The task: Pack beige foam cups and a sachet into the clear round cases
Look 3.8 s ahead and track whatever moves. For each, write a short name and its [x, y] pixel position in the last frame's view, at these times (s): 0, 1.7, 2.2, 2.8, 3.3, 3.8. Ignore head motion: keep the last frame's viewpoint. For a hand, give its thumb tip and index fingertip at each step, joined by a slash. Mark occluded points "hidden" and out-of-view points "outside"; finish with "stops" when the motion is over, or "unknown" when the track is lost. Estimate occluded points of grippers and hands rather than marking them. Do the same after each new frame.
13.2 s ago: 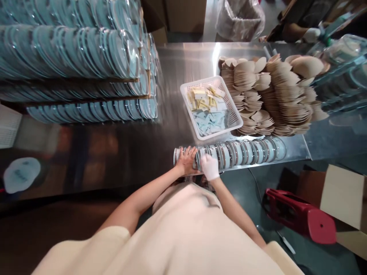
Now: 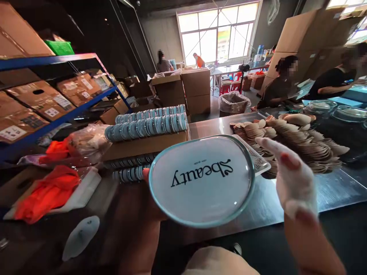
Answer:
row of clear round cases: [202, 181] [261, 198] [269, 194] stops
white and yellow sachet: hidden hidden hidden [250, 159] [240, 160] hidden
right hand: [267, 188]/[251, 152] [308, 177]/[303, 177] unknown

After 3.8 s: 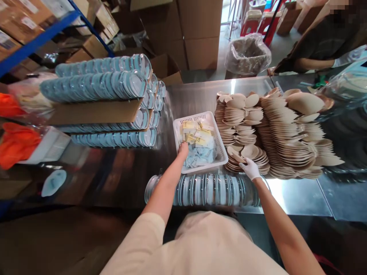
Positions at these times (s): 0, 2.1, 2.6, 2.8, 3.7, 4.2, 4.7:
beige foam cup pair: [237, 157] [246, 209] [296, 232] [283, 225] hidden hidden hidden
beige foam cup pair: hidden hidden hidden hidden [245, 153] [248, 177] [253, 195]
white and yellow sachet: hidden hidden hidden hidden hidden [212, 159] [244, 179]
right hand: [239, 163]/[240, 161] [251, 222]/[250, 209] [311, 237]/[296, 219] [286, 227]/[293, 217] [238, 162]/[238, 158] [248, 188]/[247, 184] [256, 200]/[262, 191]

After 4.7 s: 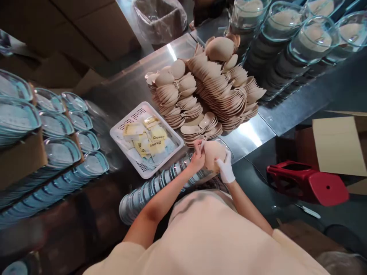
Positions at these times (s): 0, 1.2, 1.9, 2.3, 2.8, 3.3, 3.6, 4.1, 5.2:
beige foam cup pair: hidden hidden hidden [195, 122] [203, 154] [212, 160] [215, 147] [214, 174] hidden
white and yellow sachet: hidden hidden hidden hidden [149, 150] [204, 146] [211, 140] [209, 166] hidden
left hand: [204, 145]/[202, 139] [210, 165]/[211, 160] [212, 165]/[214, 158] [173, 143]/[169, 142] [151, 155]/[150, 157] [203, 145]/[202, 142] [203, 140]/[201, 132] [204, 171]/[205, 166] [203, 169]/[204, 168]
right hand: [215, 157]/[220, 147] [212, 158]/[211, 148] [210, 140]/[207, 131] [189, 131]/[194, 131] [208, 171]/[212, 167] [214, 166]/[215, 157] [217, 144]/[222, 134] [219, 177]/[218, 164] [206, 166]/[204, 167]

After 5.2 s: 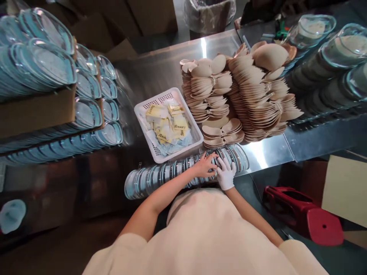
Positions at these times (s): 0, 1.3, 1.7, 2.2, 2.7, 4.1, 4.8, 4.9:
beige foam cup pair: [221, 128] [222, 167] [227, 172] [219, 175] [205, 167] hidden hidden hidden
beige foam cup pair: hidden [221, 129] [221, 129] [221, 129] [221, 129] [217, 163] [219, 168] [219, 168]
white and yellow sachet: [180, 125] [179, 129] [221, 158] hidden hidden hidden hidden hidden
white and yellow sachet: hidden hidden hidden hidden hidden hidden [182, 121] [184, 133]
left hand: [214, 172]/[215, 170] [178, 138]/[180, 137] [219, 148]/[221, 147] [208, 174]/[209, 156] [200, 176]/[202, 152] [179, 138]/[182, 130] [175, 128]/[178, 128] [178, 136]/[180, 137]
right hand: [217, 170]/[215, 170] [224, 184]/[228, 180] [228, 179]/[231, 172] [219, 172]/[221, 160] [203, 169]/[203, 162] [218, 182]/[221, 180] [224, 187]/[226, 183] [224, 188]/[226, 183]

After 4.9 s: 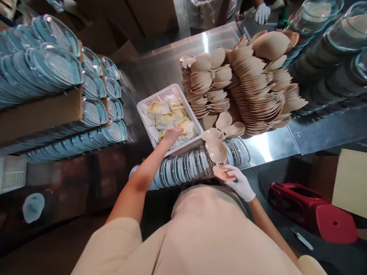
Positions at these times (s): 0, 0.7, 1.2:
beige foam cup pair: [220, 162] [224, 156] [203, 169]
left hand: [179, 131]/[181, 133] [218, 146]/[220, 142] [192, 169]/[194, 151]
right hand: [225, 181]/[227, 177] [223, 158]/[229, 147] [200, 166]/[203, 155]

